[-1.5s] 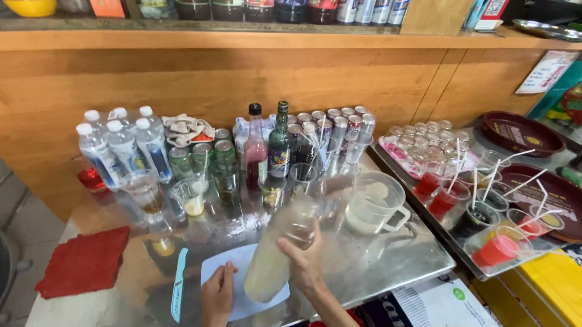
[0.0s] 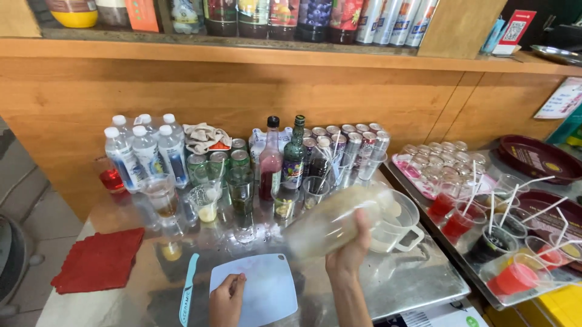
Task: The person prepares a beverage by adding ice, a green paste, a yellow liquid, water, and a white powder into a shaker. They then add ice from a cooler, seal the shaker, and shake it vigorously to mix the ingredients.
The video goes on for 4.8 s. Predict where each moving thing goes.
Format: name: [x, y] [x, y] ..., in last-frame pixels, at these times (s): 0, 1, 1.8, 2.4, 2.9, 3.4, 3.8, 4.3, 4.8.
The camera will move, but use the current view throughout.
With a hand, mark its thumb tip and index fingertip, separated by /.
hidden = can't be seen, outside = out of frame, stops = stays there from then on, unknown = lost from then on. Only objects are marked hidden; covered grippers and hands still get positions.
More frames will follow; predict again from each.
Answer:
clear plastic cocktail shaker: [337, 223] [304, 241] [341, 229] [298, 262] [301, 269] [306, 263] [293, 270] [295, 260] [299, 244]
right hand: [353, 215]/[348, 205] [318, 234]/[318, 225] [364, 222]/[351, 211] [325, 249]/[325, 237] [309, 258]/[320, 248] [313, 251]/[329, 229] [297, 258]/[312, 240] [304, 250]/[329, 232] [309, 233]/[319, 216]

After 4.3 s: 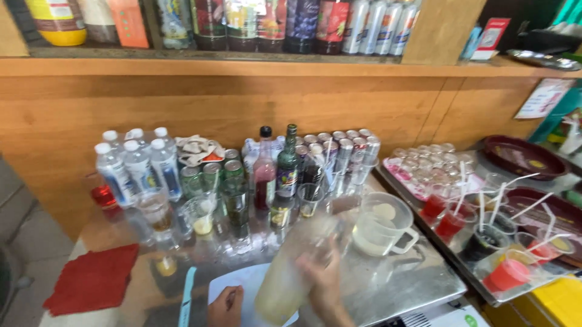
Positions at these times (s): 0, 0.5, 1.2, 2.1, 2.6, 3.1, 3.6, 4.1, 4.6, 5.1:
clear plastic cocktail shaker: [294, 271] [297, 254] [286, 270] [292, 271] [312, 258] [308, 259] [265, 285] [213, 264] [193, 222] [183, 236]
left hand: [241, 288]/[241, 296] [242, 290]/[243, 299] [243, 288]/[244, 300] [241, 287]/[244, 299] [241, 287]/[243, 298] [237, 286]/[242, 291] [264, 288]/[241, 231] [216, 252]/[195, 230] [198, 213]/[171, 191] [180, 226]/[155, 211]
right hand: [303, 260]/[326, 240] [307, 243]/[316, 225] [294, 251]/[305, 238] [299, 261]/[327, 237] [322, 247]/[330, 230] [318, 242]/[324, 228] [243, 281]/[266, 235] [278, 241]/[274, 235] [298, 275]/[294, 281] [296, 281]/[292, 288]

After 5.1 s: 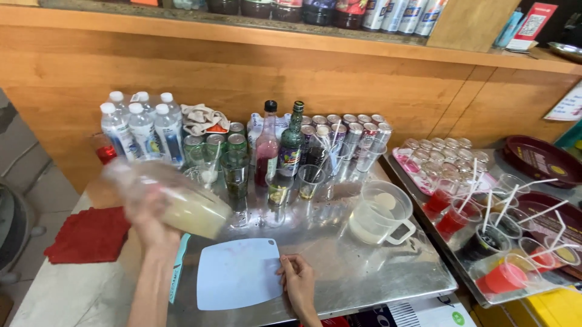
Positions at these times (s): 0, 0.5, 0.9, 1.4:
clear plastic cocktail shaker: [171, 199] [192, 203] [161, 203] [160, 202]
left hand: [168, 189]/[145, 172] [189, 199]/[174, 184] [161, 195]/[129, 180] [158, 194]/[139, 174]

